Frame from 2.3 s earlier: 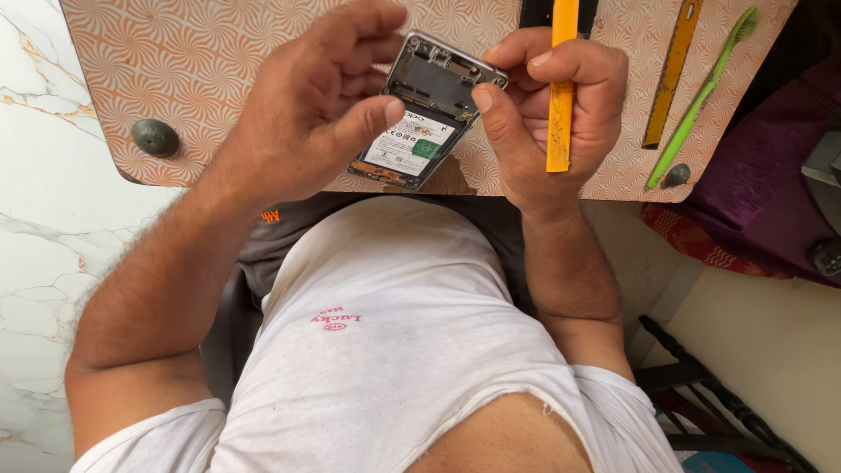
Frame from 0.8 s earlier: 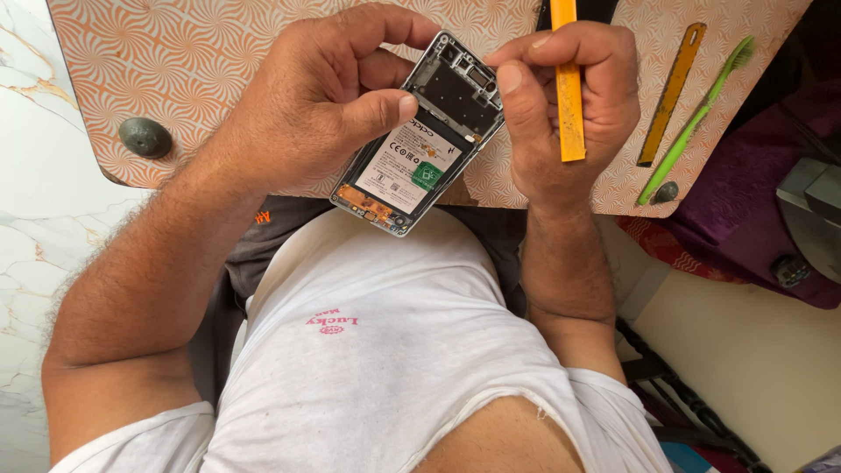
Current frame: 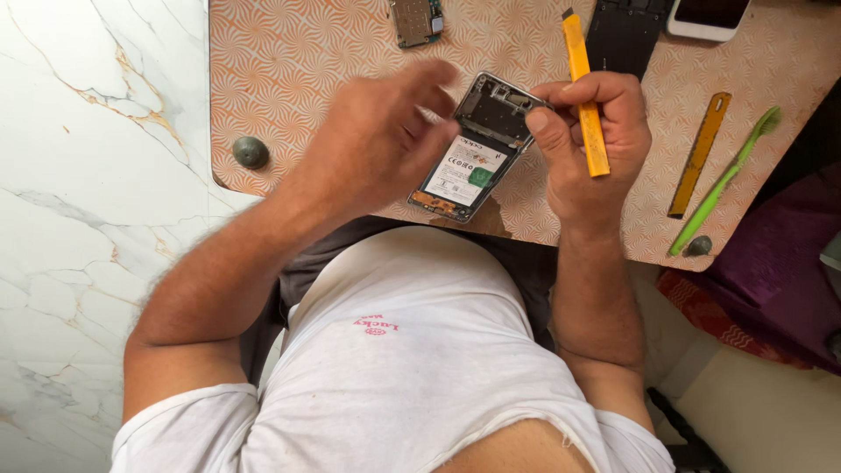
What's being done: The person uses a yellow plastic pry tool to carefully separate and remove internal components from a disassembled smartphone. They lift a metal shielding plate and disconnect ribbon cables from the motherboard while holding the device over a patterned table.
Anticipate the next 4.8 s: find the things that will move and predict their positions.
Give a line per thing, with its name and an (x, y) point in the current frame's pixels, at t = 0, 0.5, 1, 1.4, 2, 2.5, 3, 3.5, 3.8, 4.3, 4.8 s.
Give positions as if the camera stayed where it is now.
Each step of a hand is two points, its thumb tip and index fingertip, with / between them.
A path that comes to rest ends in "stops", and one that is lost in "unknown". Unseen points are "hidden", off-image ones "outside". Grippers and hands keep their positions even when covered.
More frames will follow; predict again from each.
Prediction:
opened smartphone with exposed battery: (476, 148) (464, 143) (464, 137) (463, 144) (461, 139) (459, 152) (459, 152) (459, 152) (459, 152) (459, 152) (460, 174)
yellow utility knife: (585, 95) (550, 102) (570, 110) (574, 105) (568, 109) (568, 109) (579, 109) (632, 114) (520, 157) (590, 139) (554, 156)
phone motherboard: (417, 20) (417, 20) (417, 20) (417, 20) (431, 42) (490, 112) (493, 109) (527, 76) (484, 99) (383, 14) hidden
right hand: (536, 114)/(569, 102) (510, 97)/(534, 93) (507, 111)/(544, 95) (512, 104)/(552, 93) (506, 107)/(550, 97) (516, 119)/(547, 98) (530, 114)/(564, 95) (554, 95)/(592, 116) (471, 132)/(496, 165) (525, 133)/(558, 141) (511, 145)/(535, 148)

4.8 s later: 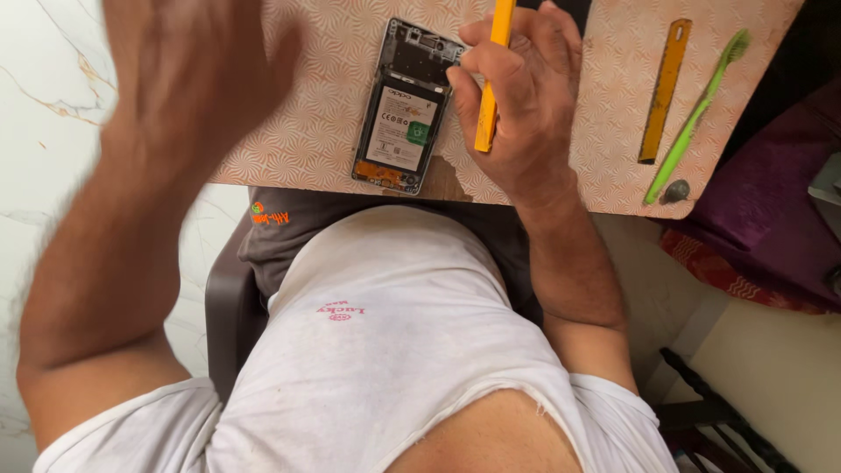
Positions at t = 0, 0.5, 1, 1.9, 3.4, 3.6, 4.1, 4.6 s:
opened smartphone with exposed battery: (407, 108) (414, 104) (425, 115) (455, 104) (466, 148) (463, 165) (483, 152) (481, 152)
yellow utility knife: (495, 68) (486, 61) (532, 55) (557, 65) (526, 105) (516, 120) (414, 134) (410, 138)
left hand: (302, 72)/outside (366, 177)/(351, 134) (388, 149)/(357, 82) (437, 102)/(445, 72) (391, 137)/(404, 128) (384, 169)/(392, 157) (402, 99)/(430, 90) (413, 95)/(435, 85)
right hand: (452, 66)/(472, 59) (453, 66)/(465, 52) (476, 69)/(512, 44) (472, 108)/(541, 65) (506, 214)/(525, 132) (519, 223)/(520, 137) (566, 185)/(452, 108) (564, 183)/(446, 117)

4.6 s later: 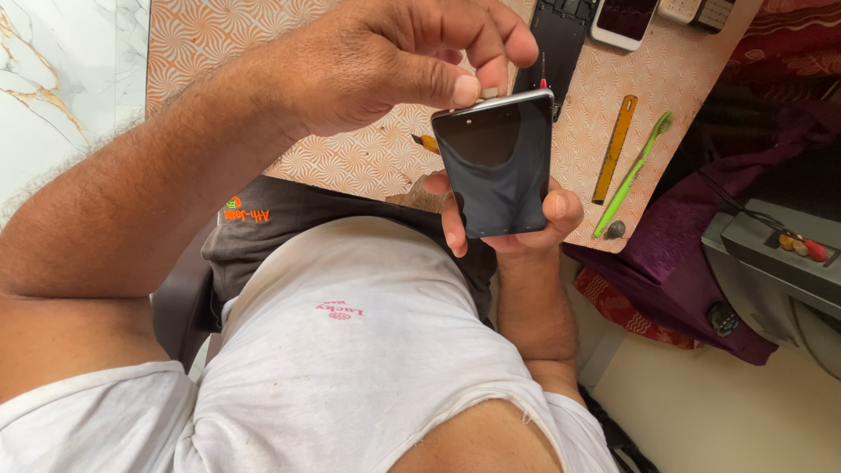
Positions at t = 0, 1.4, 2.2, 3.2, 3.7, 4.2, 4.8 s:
opened smartphone with exposed battery: (498, 166) (487, 97) (465, 107) (458, 150) (458, 154) (459, 153) (451, 110)
yellow utility knife: (432, 145) (549, 115) (547, 142) (553, 95) (561, 98) (561, 103) (547, 127)
right hand: (561, 202)/(468, 132) (471, 164)/(532, 120) (455, 179)/(528, 145) (497, 84)/(537, 78) (511, 86)/(548, 78) (513, 86)/(546, 82) (503, 133)/(536, 110)

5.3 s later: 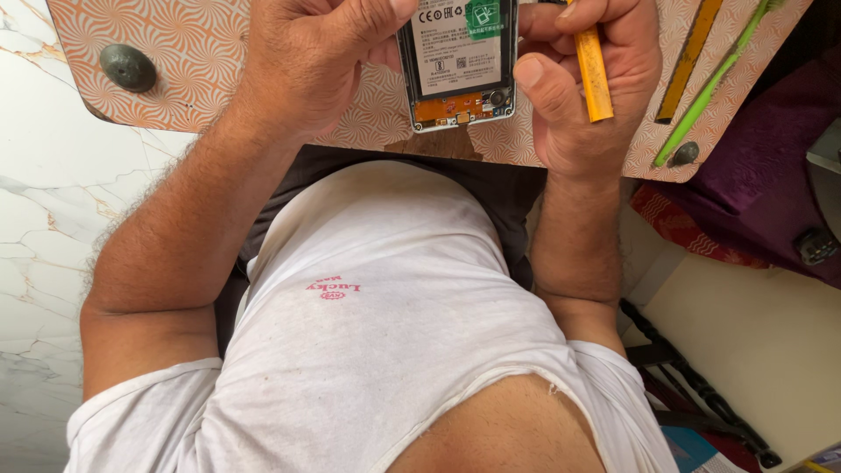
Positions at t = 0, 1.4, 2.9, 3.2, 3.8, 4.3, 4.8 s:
opened smartphone with exposed battery: (457, 18) outside (384, 10) (387, 9) (387, 8) (390, 12) (387, 16)
yellow utility knife: (587, 39) (531, 18) (497, 133) (487, 149) (474, 149) (478, 147) (479, 131)
left hand: outside/(401, 19) (430, 27)/outside outside outside outside outside outside
right hand: (525, 65)/(574, 24) (474, 36)/(505, 14) (474, 165)/(496, 129) (464, 159)/(488, 136) (452, 154)/(466, 139) (455, 153)/(469, 137) (459, 134)/(469, 119)

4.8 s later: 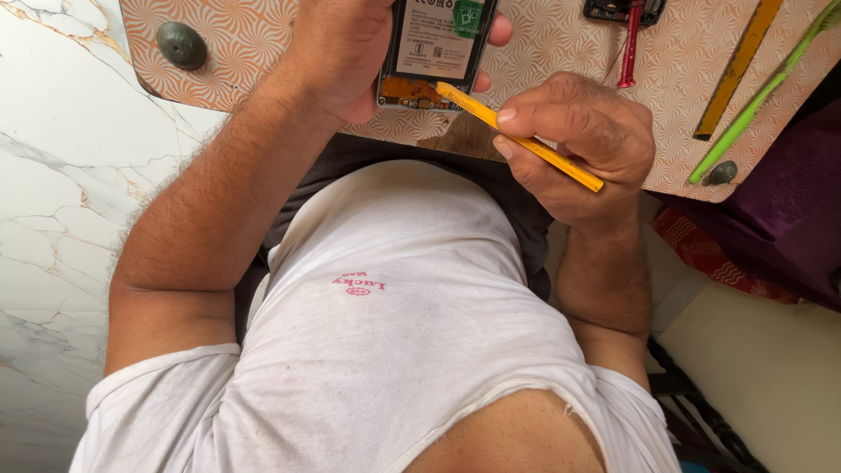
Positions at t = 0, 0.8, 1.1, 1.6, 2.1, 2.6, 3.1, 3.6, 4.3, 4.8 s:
opened smartphone with exposed battery: (440, 16) (436, 8) (437, 6) (438, 7) (440, 8) outside outside outside outside outside
yellow utility knife: (518, 135) (474, 145) (473, 145) (474, 145) (468, 145) (619, 114) (666, 45) stops
flat worn yellow blade strip: (738, 66) (738, 66) (738, 66) (738, 66) (738, 66) (738, 66) (748, 68) (750, 88) (487, 149) (489, 144)
right hand: (499, 136)/(513, 122) (466, 155)/(466, 154) (463, 151)/(465, 156) (461, 151)/(465, 155) (459, 154)/(464, 155) (611, 114)/(630, 121) (721, 73)/(784, 40) (755, 67)/(772, 54) (484, 142)/(474, 113) (488, 136)/(476, 108)

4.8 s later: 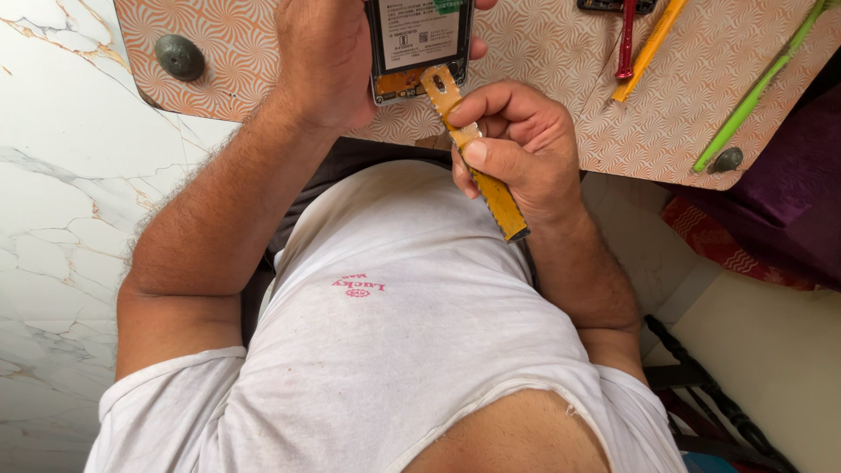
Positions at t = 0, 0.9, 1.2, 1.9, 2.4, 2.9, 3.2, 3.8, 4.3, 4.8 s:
opened smartphone with exposed battery: (417, 11) (416, 14) (419, 2) outside outside outside outside outside outside outside
flat worn yellow blade strip: (474, 154) (472, 141) (469, 134) (460, 130) (457, 130) (457, 131) (457, 130) (463, 137) (470, 135) (672, 89)
right hand: (474, 145)/(461, 118) (470, 122)/(457, 99) (460, 126)/(464, 110) (452, 127)/(459, 118) (451, 127)/(461, 122) (451, 126)/(463, 120) (452, 124)/(465, 119) (455, 134)/(473, 109) (460, 137)/(480, 99) (653, 95)/(714, 64)

